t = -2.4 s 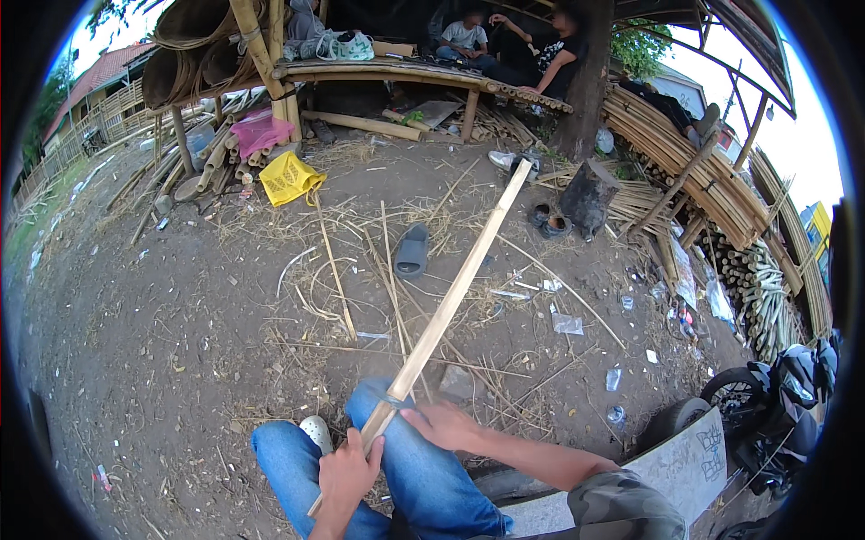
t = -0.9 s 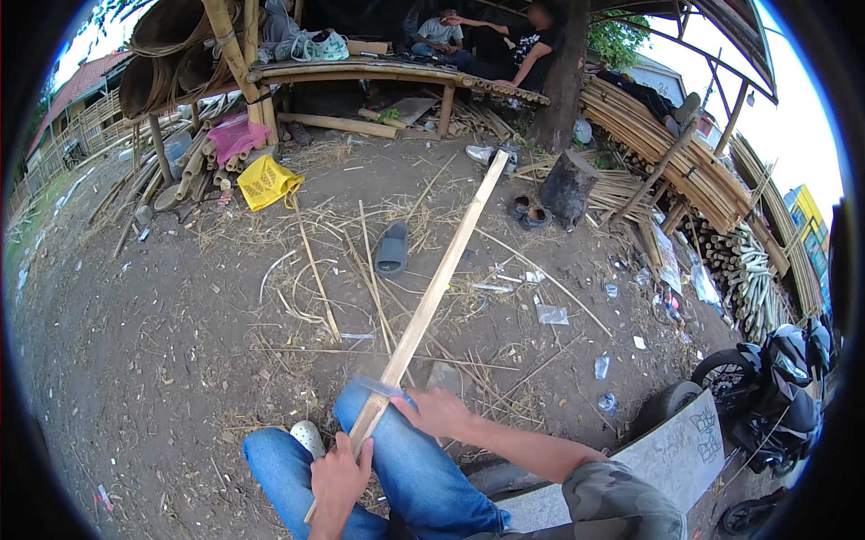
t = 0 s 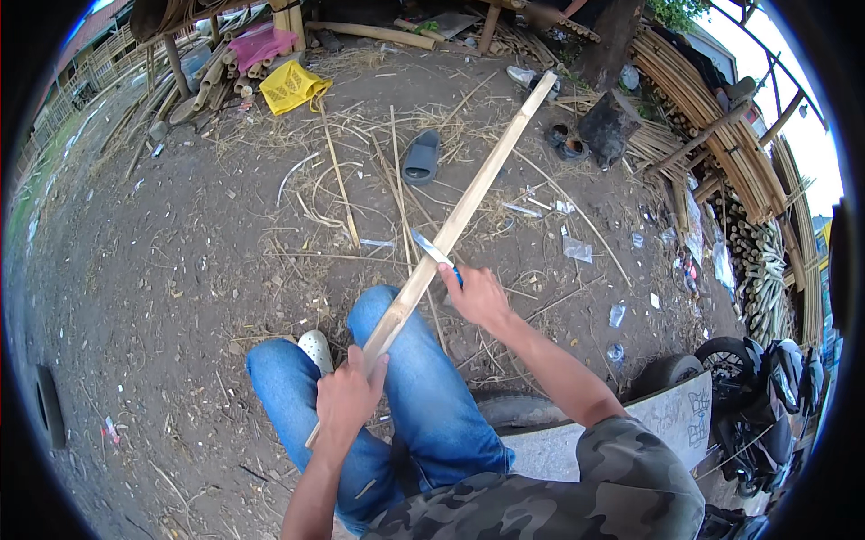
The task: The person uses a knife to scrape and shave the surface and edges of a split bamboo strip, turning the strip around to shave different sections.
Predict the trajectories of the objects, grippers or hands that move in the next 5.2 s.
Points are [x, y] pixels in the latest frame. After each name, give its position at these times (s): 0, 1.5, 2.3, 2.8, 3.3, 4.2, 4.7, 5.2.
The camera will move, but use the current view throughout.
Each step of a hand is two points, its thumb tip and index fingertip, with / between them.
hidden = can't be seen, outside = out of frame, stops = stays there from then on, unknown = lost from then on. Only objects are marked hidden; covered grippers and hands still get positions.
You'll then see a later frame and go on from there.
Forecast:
split bamboo strip: [432, 258] [425, 279] [426, 272] [426, 275] [422, 279] [438, 250] stops
blue-handled knife: [443, 261] [447, 265] [451, 244] [455, 245] [432, 267] [417, 287] [484, 187] [470, 196]
right hand: [443, 273]/[457, 290] [452, 275]/[463, 293] [443, 269]/[451, 293] [432, 288]/[448, 314] [429, 284]/[442, 304] [435, 265]/[446, 283] [489, 189]/[497, 194] [473, 194]/[484, 213]

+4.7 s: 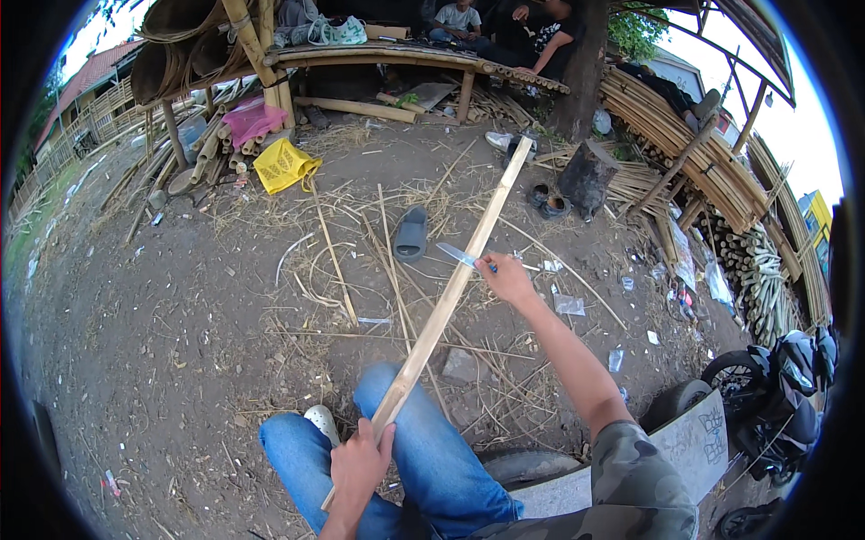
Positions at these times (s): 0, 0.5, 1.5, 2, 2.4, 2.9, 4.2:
split bamboo strip: [434, 327] [437, 324] [432, 334] [425, 347] stops
blue-handled knife: [470, 262] [458, 272] [453, 275] [457, 273] [452, 296] [442, 343] [415, 362]
right hand: [475, 264]/[484, 267] [460, 270]/[472, 286] [459, 270]/[476, 291] [463, 271]/[478, 292] [458, 293]/[475, 314] [448, 351]/[460, 372] [425, 364]/[442, 382]

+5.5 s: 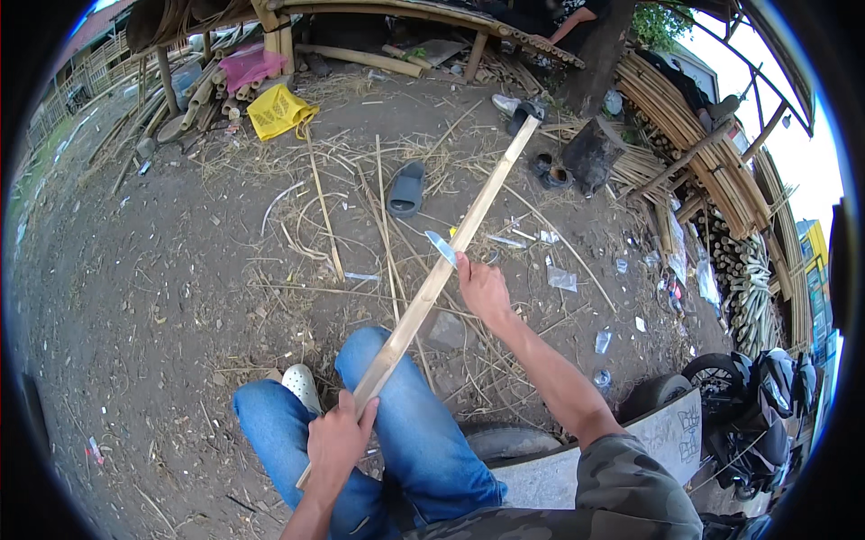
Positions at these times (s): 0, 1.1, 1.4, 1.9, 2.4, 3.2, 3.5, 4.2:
split bamboo strip: [422, 304] [435, 283] [430, 290] [434, 283] [438, 281] [427, 299] [425, 303] [423, 306]
blue-handled knife: [450, 256] [456, 230] [442, 253] [411, 317] [464, 239] [468, 233] [468, 237] [411, 340]
right hand: [461, 254]/[469, 278] [464, 226]/[479, 252] [448, 260]/[462, 275] [425, 313]/[434, 333] [472, 242]/[475, 255] [473, 237]/[478, 250] [477, 238]/[483, 259] [426, 331]/[431, 347]

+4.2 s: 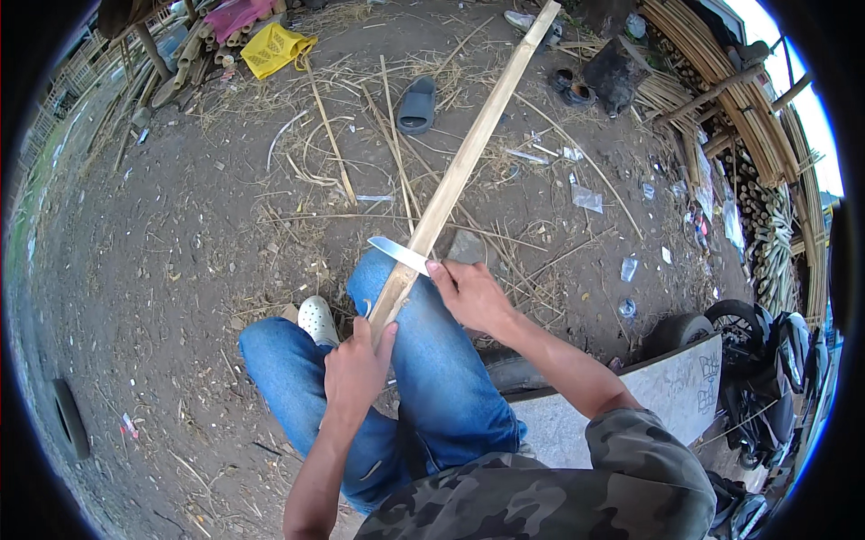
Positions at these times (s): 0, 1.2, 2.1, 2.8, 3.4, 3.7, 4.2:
split bamboo strip: [430, 225] [426, 232] [423, 236] [438, 218] [432, 277] [440, 207] [423, 210]
blue-handled knife: [418, 263] [429, 255] [407, 283] [422, 209] [464, 257] [463, 210] [455, 223]
left hand: [390, 327]/[363, 336] [388, 333]/[360, 345] [394, 326]/[366, 339] [344, 362]/[308, 359] [299, 342]/[267, 305] [380, 327]/[382, 289] [345, 186]/[356, 181]
right hand: [434, 253]/[441, 271] [434, 272]/[450, 286] [419, 288]/[440, 303] [422, 220]/[448, 207] [480, 268]/[487, 252] [473, 231]/[485, 221] [456, 244]/[469, 232]

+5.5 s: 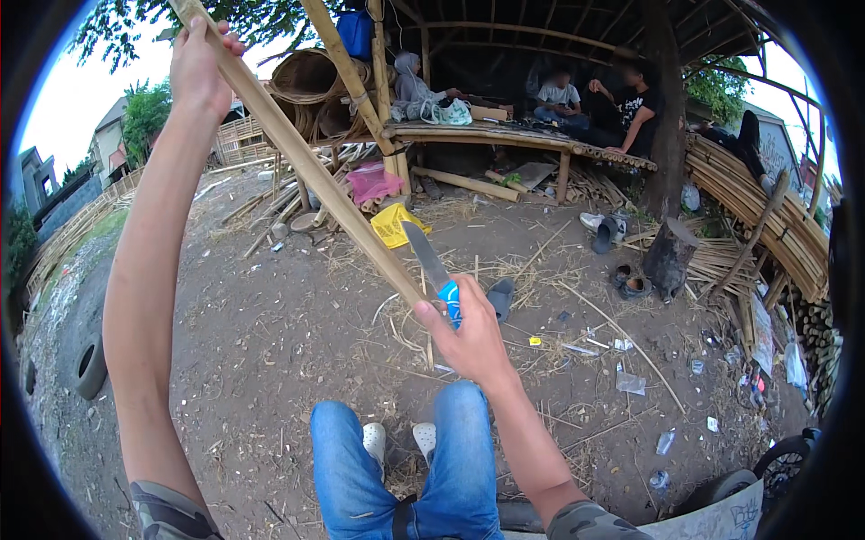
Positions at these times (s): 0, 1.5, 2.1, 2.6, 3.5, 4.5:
split bamboo strip: [331, 196] [493, 398] [483, 399] [478, 405] [478, 401] [476, 409]
blue-handled knife: [441, 279] [495, 404] [519, 377] [490, 402] [522, 373] [526, 395]
left hand: [200, 18]/[210, 21] [460, 422]/[464, 399] [460, 429]/[461, 407] stops
right hand: [425, 304]/[447, 289] [491, 411]/[501, 412] [514, 386]/[524, 407] [497, 393]/[510, 407] [517, 382]/[529, 409] [519, 397]/[528, 410]

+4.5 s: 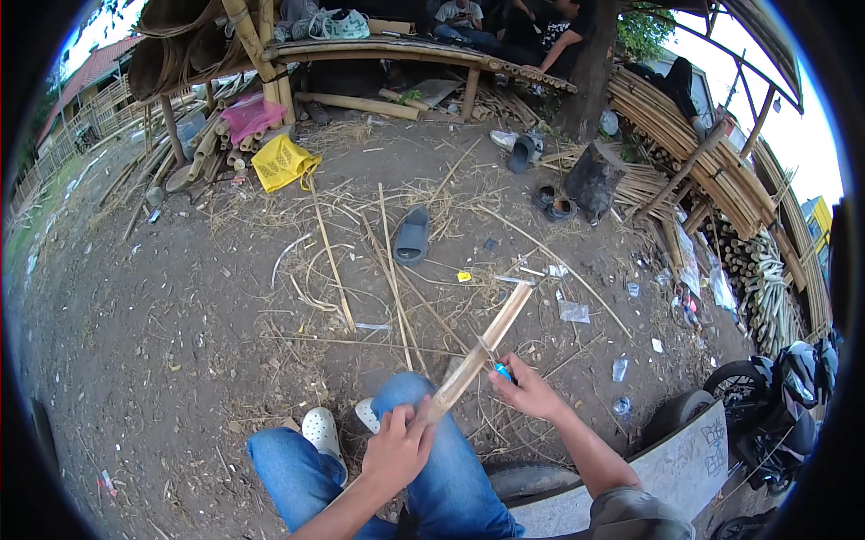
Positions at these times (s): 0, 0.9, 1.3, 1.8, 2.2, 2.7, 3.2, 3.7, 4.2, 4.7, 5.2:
split bamboo strip: [445, 397] [449, 392] outside outside outside outside outside [440, 391] [441, 397] [437, 401] [430, 397]
blue-handled knife: [496, 362] [518, 305] [497, 355] [530, 279] [536, 276] [485, 359] [525, 290] [506, 304] [511, 313] [511, 312] [504, 346]
left hand: [432, 430]/[426, 400] [439, 424]/[436, 392] [444, 413]/[439, 381] [448, 412]/[439, 380] [448, 412]/[440, 381] [449, 407]/[442, 376] [450, 414]/[440, 383] [430, 427]/[424, 399] [425, 429]/[419, 400] [422, 430]/[416, 399] [418, 426]/[414, 395]
right hand: [491, 368]/[499, 377] [524, 307]/[528, 324] [506, 352]/[515, 368] [533, 283]/[540, 290] [536, 284]/[538, 292] [490, 371]/[495, 372] [523, 299]/[537, 293] [511, 309]/[513, 328] [514, 319]/[514, 341] [516, 320]/[515, 344] [509, 352]/[506, 375]

